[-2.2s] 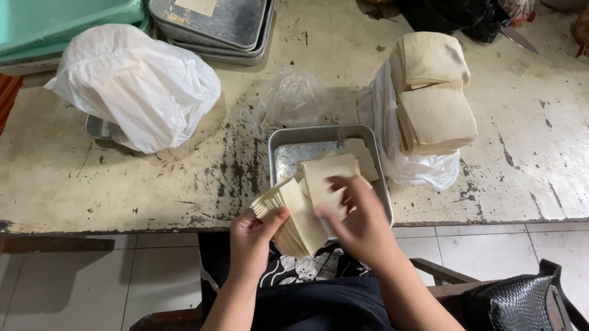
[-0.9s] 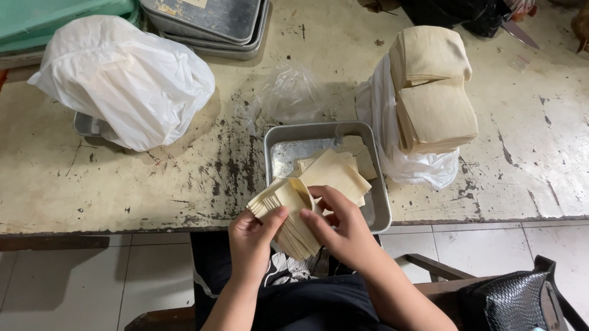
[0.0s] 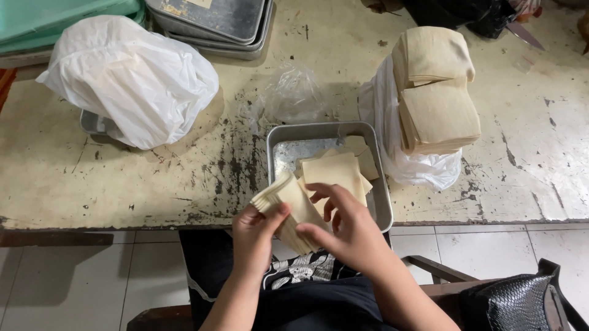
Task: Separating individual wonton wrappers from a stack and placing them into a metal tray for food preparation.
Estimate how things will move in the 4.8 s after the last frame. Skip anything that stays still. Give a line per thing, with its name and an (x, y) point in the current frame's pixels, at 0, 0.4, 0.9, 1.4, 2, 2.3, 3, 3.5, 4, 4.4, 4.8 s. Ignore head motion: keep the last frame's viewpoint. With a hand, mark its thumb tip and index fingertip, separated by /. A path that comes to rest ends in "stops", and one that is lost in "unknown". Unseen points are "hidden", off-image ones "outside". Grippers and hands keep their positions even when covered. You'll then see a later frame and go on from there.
small folded stack of wonton wrappers: (288, 211) (290, 215) (261, 210) (283, 209) (269, 208) (262, 208) (285, 214) (288, 219) (272, 213) (257, 213) (259, 215)
square wonton wrapper: hidden (307, 195) (328, 183) (333, 177) hidden hidden hidden hidden hidden hidden hidden
square wonton wrapper: hidden hidden hidden hidden (320, 185) (328, 184) (331, 178) (331, 178) hidden hidden hidden
square wonton wrapper: hidden hidden hidden hidden hidden hidden hidden (305, 203) (324, 182) hidden hidden
left hand: (283, 211)/(286, 213) (283, 209)/(285, 204) (249, 206)/(249, 194) (280, 209)/(279, 216) (258, 204)/(253, 195) (251, 201)/(251, 195) (280, 214)/(281, 209) (285, 217)/(285, 209) (260, 210)/(261, 204) (243, 206)/(247, 204) (246, 208)/(248, 206)
right hand: (301, 227)/(309, 186) (313, 208)/(308, 191) (347, 166)/(344, 154) (297, 217)/(300, 194) (342, 186)/(345, 150) (358, 175)/(357, 143) (306, 222)/(313, 185) (310, 217)/(300, 199) (350, 180)/(345, 155) (349, 171)/(343, 145) (349, 167)/(344, 143)

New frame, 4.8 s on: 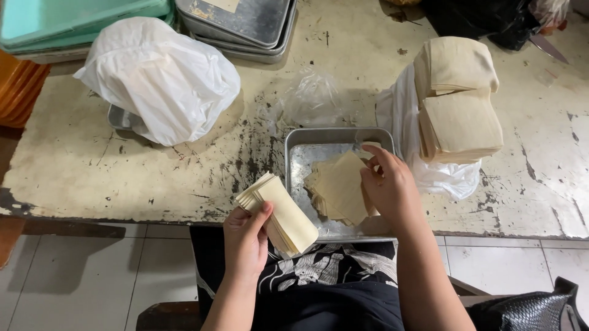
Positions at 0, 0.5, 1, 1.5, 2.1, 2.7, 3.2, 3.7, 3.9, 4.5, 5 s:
small folded stack of wonton wrappers: (278, 214) (280, 216) (304, 221) (281, 211) (307, 219) (280, 215) (301, 212) (297, 215) (288, 215) (311, 221) (301, 225)
square wonton wrapper: (342, 188) (342, 187) (355, 183) hidden hidden hidden hidden hidden hidden hidden hidden
square wonton wrapper: hidden hidden (325, 201) (346, 186) (353, 184) hidden hidden hidden hidden hidden hidden
square wonton wrapper: hidden hidden hidden hidden (327, 214) (347, 183) (353, 176) hidden hidden hidden hidden
left hand: (266, 207)/(268, 205) (267, 208)/(271, 204) (299, 216)/(299, 210) (271, 207)/(271, 200) (308, 217)/(303, 189) (270, 209)/(270, 200) (292, 211)/(291, 206) (285, 209)/(290, 200) (278, 207)/(284, 197) (301, 213)/(308, 202) (307, 224)/(303, 202)
right hand: (368, 172)/(364, 147) (367, 173)/(364, 147) (330, 213)/(321, 208) (361, 190)/(372, 166) (316, 238)/(321, 208) (366, 181)/(375, 192) (329, 213)/(333, 181) (369, 183)/(371, 174) (365, 192)/(376, 172) (334, 218)/(343, 233) (325, 232)/(314, 209)

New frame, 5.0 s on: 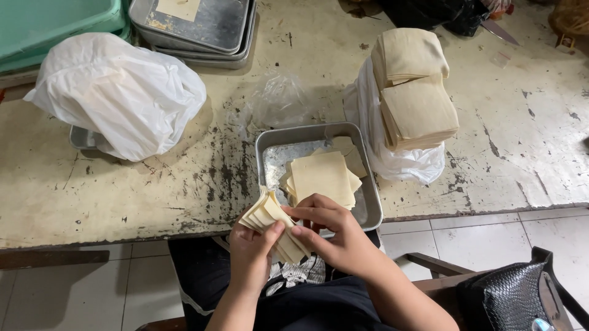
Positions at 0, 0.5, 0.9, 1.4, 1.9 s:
small folded stack of wonton wrappers: (274, 225) (260, 230) (270, 225) (270, 214) (260, 217)
left hand: (279, 224)/(275, 203) (252, 232)/(255, 210) (273, 228)/(273, 211) (258, 213)/(259, 204) (239, 216)/(245, 200)
right hand: (294, 230)/(282, 208) (342, 169)/(337, 161) (292, 233)/(290, 199) (338, 176)/(342, 181) (345, 174)/(353, 177)

